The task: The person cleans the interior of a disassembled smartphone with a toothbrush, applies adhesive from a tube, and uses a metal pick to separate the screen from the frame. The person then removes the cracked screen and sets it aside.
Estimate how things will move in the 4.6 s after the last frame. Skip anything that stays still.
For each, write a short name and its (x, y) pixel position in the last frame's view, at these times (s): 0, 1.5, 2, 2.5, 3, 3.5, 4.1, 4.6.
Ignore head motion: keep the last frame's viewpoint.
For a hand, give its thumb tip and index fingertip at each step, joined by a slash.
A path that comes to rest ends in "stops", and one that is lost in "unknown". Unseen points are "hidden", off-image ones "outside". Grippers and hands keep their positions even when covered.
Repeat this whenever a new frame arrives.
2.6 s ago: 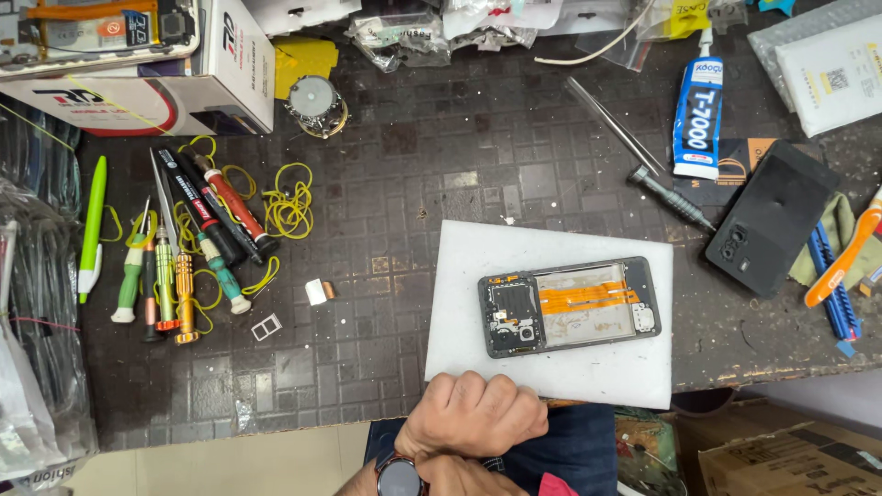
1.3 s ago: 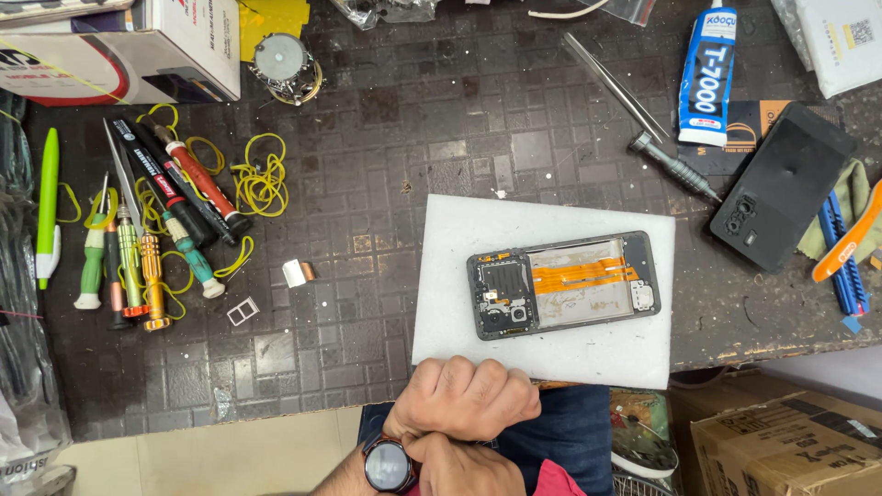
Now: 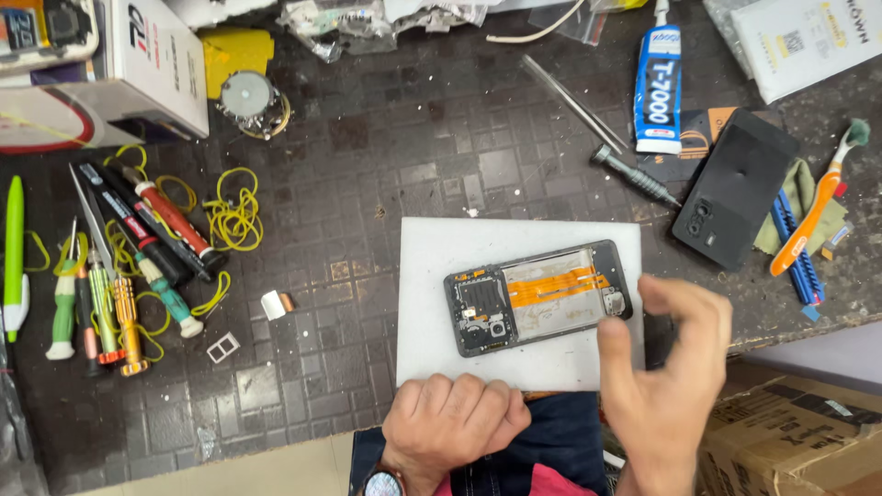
disassembled smartphone with orange flex cables: (537, 296) (538, 269) (537, 281) (536, 283) (537, 280) (538, 278) (540, 278) (551, 275)
metal tweezers: (575, 103) (575, 103) (575, 103) (572, 97) (626, 62) (774, 187) (718, 370) (708, 370)
orange and white toothbrush: (820, 200) (851, 180) (842, 173) stops
left hand: (512, 384)/(489, 393) (511, 339)/(471, 245) (499, 347)/(472, 251) (498, 350)/(471, 258) (497, 346)/(475, 252) (498, 344)/(473, 249) (500, 345)/(477, 239) (563, 341)/(561, 224)
right hand: (607, 318)/(645, 285) (794, 251)/(848, 247) (779, 231)/(806, 211) (576, 130)/(590, 100) (641, 69)/(648, 75) (739, 154)/(758, 154) (693, 325)/(723, 337) (678, 329)/(709, 337)

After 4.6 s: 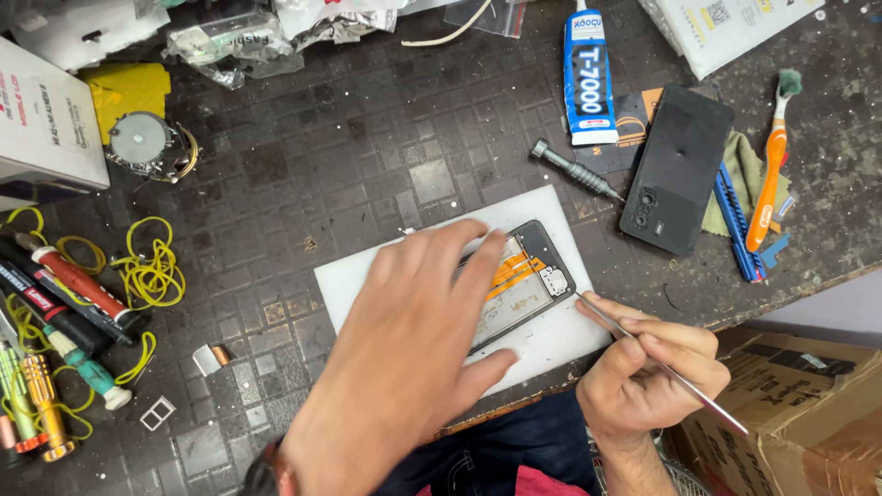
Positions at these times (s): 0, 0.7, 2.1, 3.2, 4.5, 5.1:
disassembled smartphone with orange flex cables: (489, 296) (495, 285) stops
metal tweezers: (661, 364) (630, 357) (659, 353) stops
left hand: (510, 365)/(492, 241) (532, 334)/(524, 217) (529, 326)/(520, 209) (528, 334)/(524, 217) stops
right hand: (628, 331)/(659, 334) (601, 321)/(625, 325) (628, 319)/(660, 326) (613, 322)/(650, 328) stops

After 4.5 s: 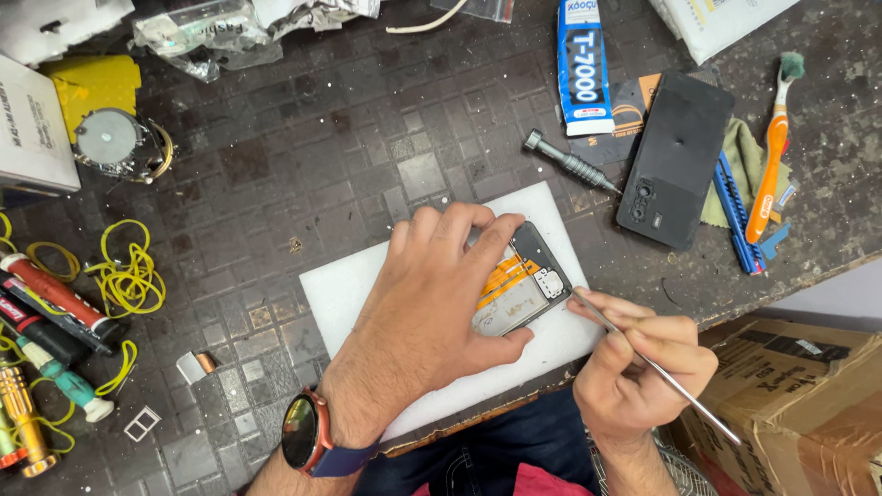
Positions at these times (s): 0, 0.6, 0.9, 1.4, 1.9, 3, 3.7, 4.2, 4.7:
disassembled smartphone with orange flex cables: (493, 292) (492, 292) (493, 290) (493, 294) (498, 309) (500, 455) (487, 448) (502, 458) (507, 460)
metal tweezers: (655, 366) (656, 368) (652, 367) (664, 357) (695, 347) (690, 339) (688, 326) (709, 412) (582, 478)
left hand: (524, 344)/(518, 224) (521, 344)/(513, 222) (523, 339)/(515, 220) (523, 345)/(513, 224) (521, 353)/(504, 242) (530, 452)/(555, 389) (535, 450)/(511, 380) (528, 458)/(541, 388) (540, 462)/(563, 385)
right hand: (607, 327)/(645, 329) (610, 329)/(647, 331) (604, 327)/(643, 329) (624, 329)/(652, 325) (668, 335)/(664, 323) (646, 325)/(660, 315) (661, 331)/(660, 284) (687, 390)/(710, 358) outside/(621, 481)

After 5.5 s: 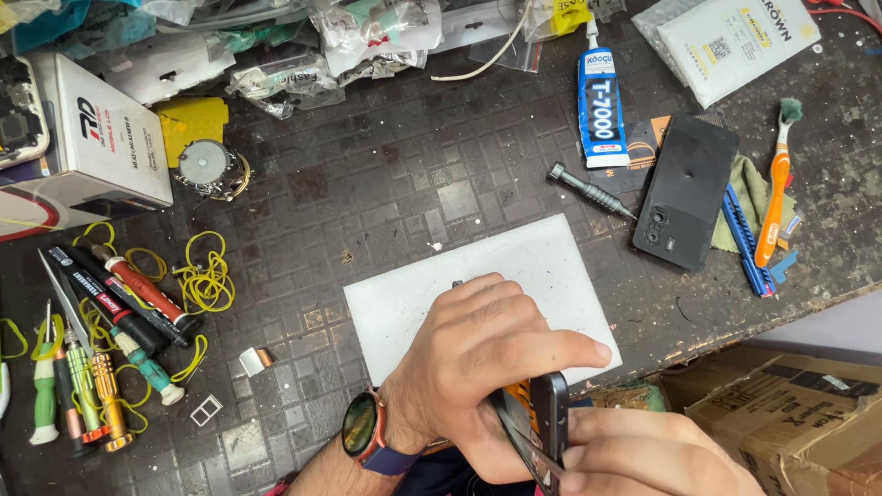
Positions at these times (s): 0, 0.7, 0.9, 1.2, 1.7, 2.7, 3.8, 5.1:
metal tweezers: (554, 468) (590, 467) (599, 470) (605, 471) (586, 471) (548, 473) (572, 477) (548, 470)
left hand: (559, 444)/(590, 353) (564, 439)/(589, 348) (563, 438)/(584, 348) (563, 443)/(589, 347) (560, 443)/(587, 350) (553, 421)/(566, 347) (563, 425)/(584, 355) (551, 424)/(558, 362)
right hand: outside/(575, 480) (643, 482)/(634, 464) (655, 478)/(640, 465) (670, 484)/(651, 466) (614, 482)/(627, 454) (562, 431)/(544, 393) (593, 488)/(578, 461) (577, 450)/(525, 438)

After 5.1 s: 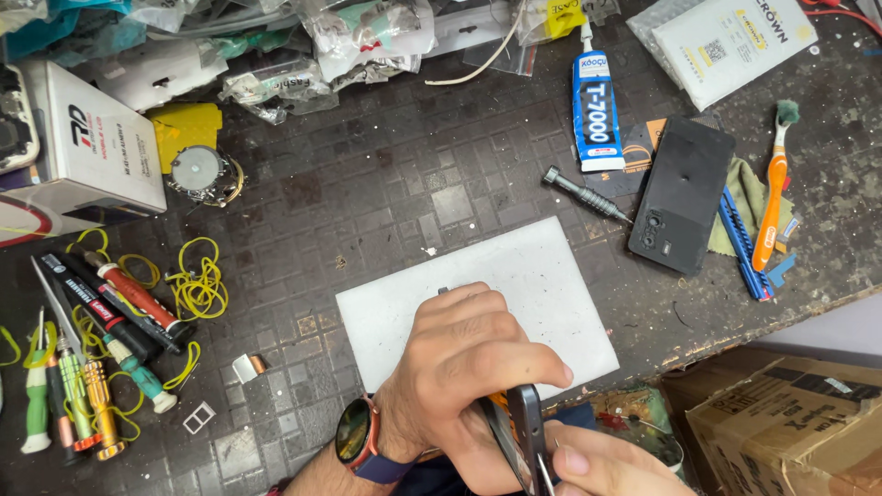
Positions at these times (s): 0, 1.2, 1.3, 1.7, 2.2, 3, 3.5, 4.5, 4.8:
disassembled smartphone with orange flex cables: (514, 430) (538, 439) (530, 440) (537, 447) (541, 450) (531, 442) (530, 445) (555, 450) (556, 445)
metal tweezers: (546, 477) (691, 476) (648, 488) hidden hidden (583, 485) (599, 490) hidden hidden
left hand: (547, 434)/(554, 372) outside/(555, 386) outside/(553, 384) (572, 472)/(565, 387) (574, 485)/(575, 391) (578, 467)/(551, 390) (573, 488)/(557, 391) outside/(571, 398) (569, 490)/(569, 397)
right hand: (575, 457)/(523, 444) (774, 493)/(751, 479) (739, 495)/(718, 479) (647, 482)/(650, 469) (621, 486)/(612, 461) (590, 492)/(600, 495) (592, 469)/(609, 479) (631, 487)/(657, 487) (582, 487)/(606, 473)

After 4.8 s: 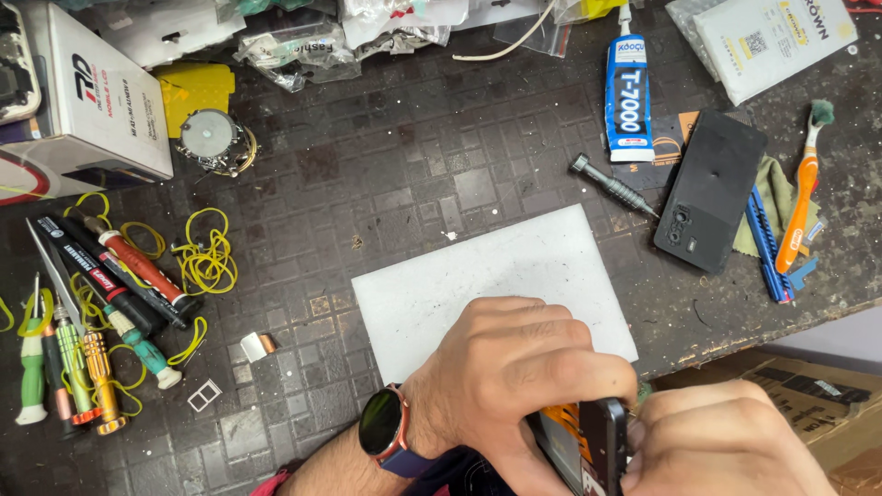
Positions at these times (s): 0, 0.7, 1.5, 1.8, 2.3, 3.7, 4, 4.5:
disassembled smartphone with orange flex cables: (586, 440) (581, 427) (578, 434) (581, 436) (575, 429) (564, 426) stops
metal tweezers: hidden hidden (631, 471) (653, 472) hidden hidden hidden (632, 450)
left hand: (598, 485)/(601, 392) (613, 474)/(602, 373) (614, 485)/(604, 385) (605, 483)/(605, 386) (618, 478)/(606, 374) (601, 482)/(588, 371) (597, 470)/(583, 362) (595, 479)/(582, 366)
right hand: (610, 482)/(636, 469) (620, 471)/(646, 470) (647, 449)/(664, 441) (659, 463)/(685, 449) (726, 488)/(696, 486) outside/(603, 472) (612, 487)/(628, 451) (628, 463)/(650, 435)

